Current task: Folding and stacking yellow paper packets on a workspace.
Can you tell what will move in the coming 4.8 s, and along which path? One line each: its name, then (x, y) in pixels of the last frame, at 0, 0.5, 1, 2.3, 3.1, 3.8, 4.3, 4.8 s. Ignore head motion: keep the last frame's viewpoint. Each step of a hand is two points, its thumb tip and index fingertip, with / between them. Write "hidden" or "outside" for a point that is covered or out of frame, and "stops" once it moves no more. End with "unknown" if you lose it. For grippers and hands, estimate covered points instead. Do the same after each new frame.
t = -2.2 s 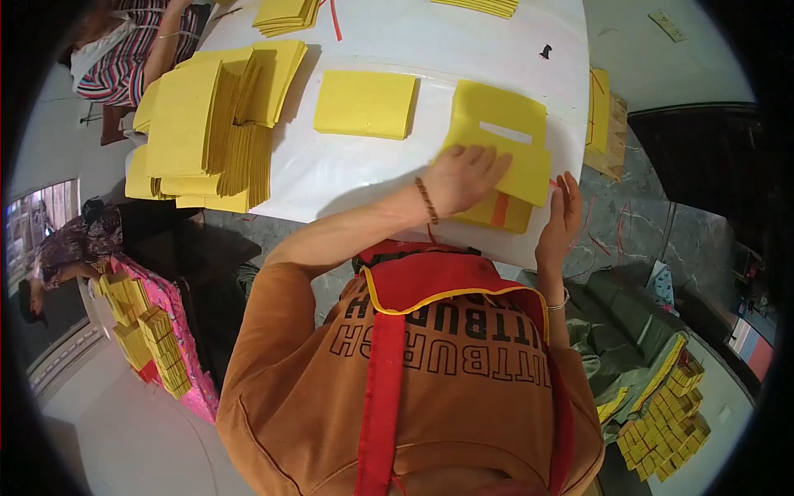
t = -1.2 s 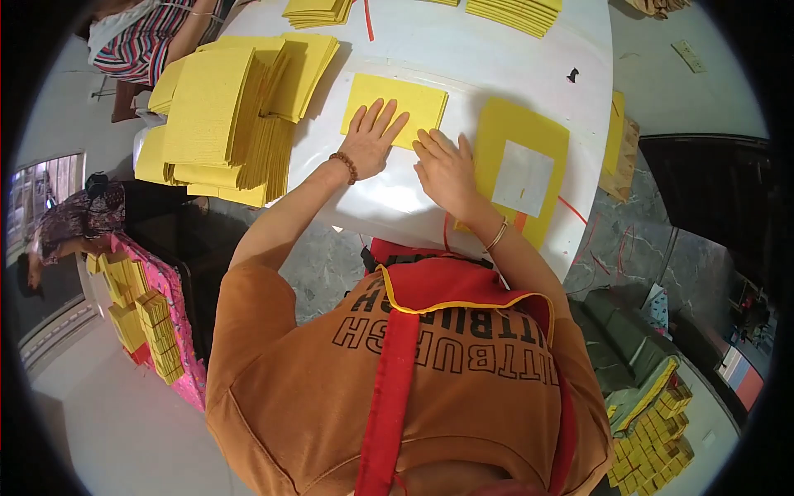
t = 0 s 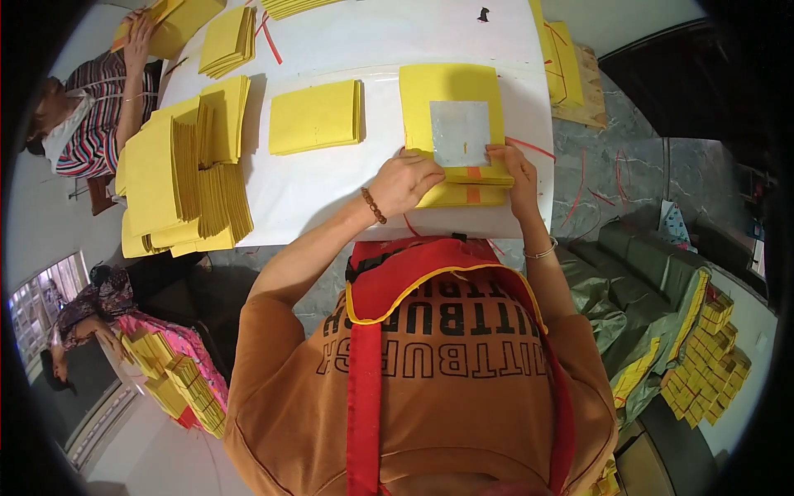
left hand: (439, 178)/(438, 174) (433, 171)/(434, 171) (434, 173)/(434, 173) (435, 172)/(433, 175) (422, 169)/(434, 145) (419, 146)/(415, 144) (415, 151)/(402, 122) (464, 173)/(471, 135)
right hand: (508, 150)/(490, 155) (516, 143)/(490, 151) (517, 141)/(490, 151) (516, 141)/(490, 151) (495, 172)/(492, 160) (488, 153)/(490, 137) (485, 152)/(491, 134) (483, 156)/(498, 131)

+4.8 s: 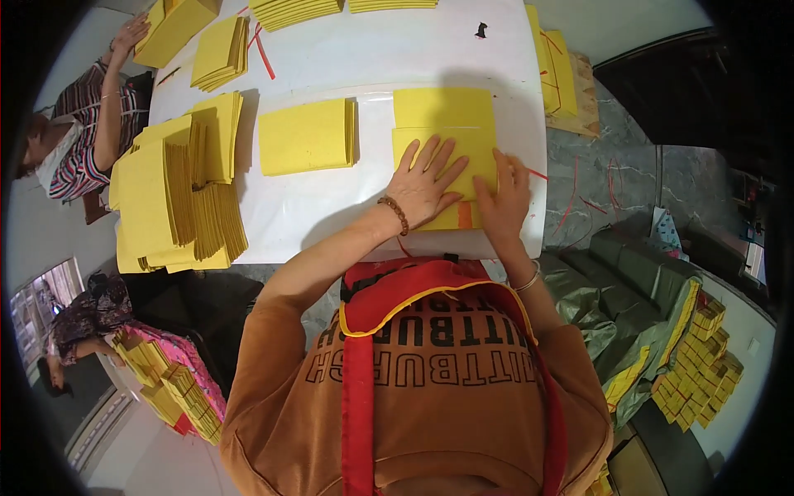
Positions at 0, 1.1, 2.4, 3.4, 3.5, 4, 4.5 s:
yellow foil paper packet: (445, 162) (353, 109) (303, 134) stops
left hand: (457, 196)/(466, 159) (326, 135)/(345, 102) (333, 177)/(338, 137) (430, 203)/(428, 199) (428, 202)/(425, 200) (421, 197)/(420, 193) (427, 183)/(427, 140)
right hand: (477, 179)/(492, 154) (524, 189)/(549, 168) (495, 186)/(500, 166) (517, 173)/(492, 164) (528, 182)/(511, 168) (521, 185)/(503, 174) (497, 203)/(505, 163)

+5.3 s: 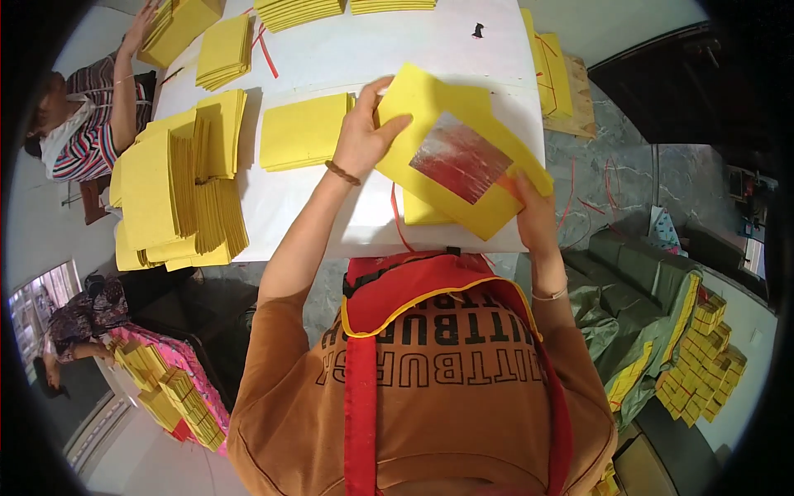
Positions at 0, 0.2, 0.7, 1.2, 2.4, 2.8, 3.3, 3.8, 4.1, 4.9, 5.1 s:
yellow foil paper packet: (454, 151) (473, 144) (454, 142) (450, 154) (447, 150) (448, 151) (449, 151) (448, 151) (448, 145) stops
left hand: (407, 120)/(394, 86) (428, 140)/(423, 103) (444, 209)/(466, 185) (440, 219)/(452, 205) (435, 218)/(452, 200) (435, 219)/(453, 203) (443, 223)/(453, 200) (452, 231)/(465, 203) (451, 217)/(463, 188) (445, 185)/(449, 178) (441, 184)/(442, 179)
right hand: (510, 178)/(505, 162) (520, 168)/(512, 154) (520, 175)/(499, 160) (495, 170)/(489, 154) (492, 169)/(496, 147) (492, 169)/(497, 146) (480, 180)/(484, 155) (485, 175)/(494, 149) (490, 167)/(498, 142) (504, 176)/(501, 157) (503, 174)/(502, 155)

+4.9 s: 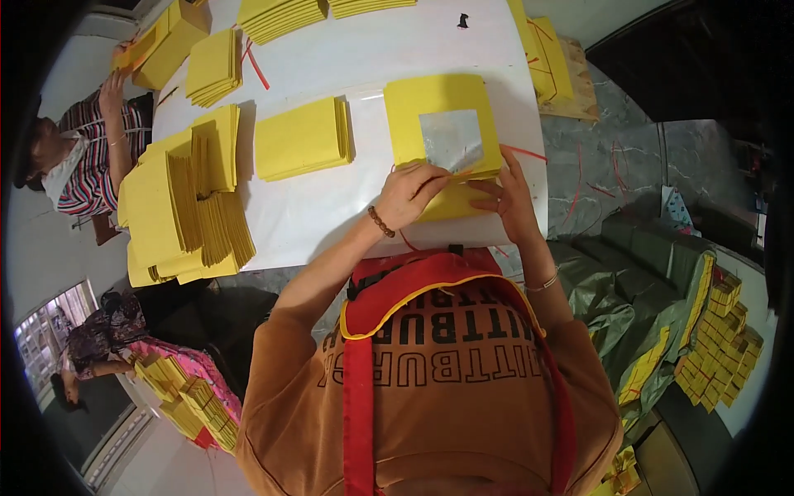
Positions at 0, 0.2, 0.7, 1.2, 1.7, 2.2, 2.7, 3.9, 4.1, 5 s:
yellow foil paper packet: (442, 135) (441, 134) (440, 138) (441, 136) (437, 143) (442, 159) (440, 168) (440, 145) stops
left hand: (440, 181)/(444, 174) (437, 180)/(438, 175) (436, 176)/(436, 173) (435, 177)/(435, 176) (431, 184)/(433, 166) (411, 175)/(414, 149) (415, 196)/(417, 181) (452, 169)/(454, 136) (450, 172)/(450, 139) (436, 181)/(446, 145)
right hand: (501, 167)/(498, 147) (499, 164)/(498, 145) (506, 159)/(504, 144) (503, 161)/(497, 149) (479, 168)/(480, 147) (485, 193)/(490, 183) (476, 204)/(471, 188) (477, 153)/(486, 134) (474, 157)/(484, 133) (449, 161)/(453, 127)

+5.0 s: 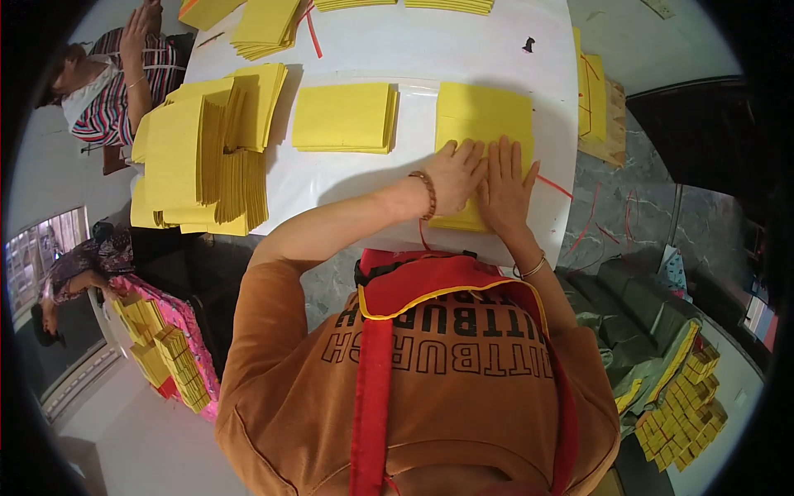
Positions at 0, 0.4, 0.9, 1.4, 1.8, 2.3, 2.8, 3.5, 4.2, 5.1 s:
yellow foil paper packet: (484, 160) (482, 159) (333, 111) (345, 118) stops
left hand: (466, 193)/(484, 161) (481, 176)/(493, 149) (329, 122)/(351, 96) (333, 145)/(362, 115) (335, 154)/(358, 112) (427, 207)/(449, 169) (450, 224)/(469, 194) (449, 215)/(482, 205) (449, 226)/(474, 224) (461, 205)/(475, 185)
right hand: (483, 176)/(496, 145) (521, 170)/(534, 135) (539, 175)/(542, 157) (529, 182)/(536, 164) (519, 183)/(531, 162) (511, 188)/(519, 167) (521, 192)/(525, 175) (535, 191)/(532, 176) (518, 200)/(526, 181) (540, 189)/(534, 176)

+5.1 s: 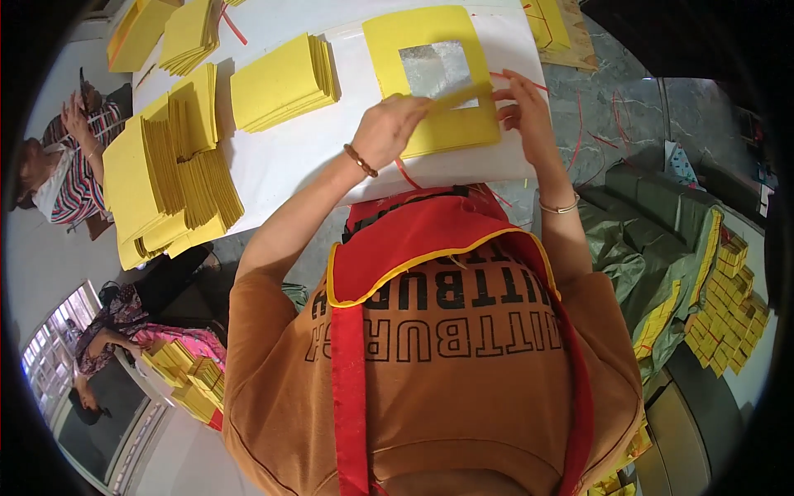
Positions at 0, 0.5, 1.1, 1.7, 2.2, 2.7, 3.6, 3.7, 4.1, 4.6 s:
yellow foil paper packet: (429, 72) (428, 70) (429, 73) (438, 73) (439, 82) (441, 79) (446, 95) (445, 98) (443, 102) (443, 77)
left hand: (426, 125)/(434, 99) (431, 147)/(448, 115) (430, 143)/(445, 109) (409, 98)/(403, 50) (373, 45)/(377, 26) (377, 66)/(376, 34) (390, 112)/(410, 99) (392, 117)/(409, 104) (403, 139)/(407, 121) (400, 95)/(386, 70)
right hand: (507, 86)/(497, 77) (497, 115)/(496, 100) (496, 104)/(494, 79) (478, 103)/(480, 89) (500, 114)/(501, 71) (522, 110)/(498, 59) (490, 89)/(483, 78) (494, 92)/(488, 80) (488, 132)/(485, 114) (481, 89)/(484, 67)

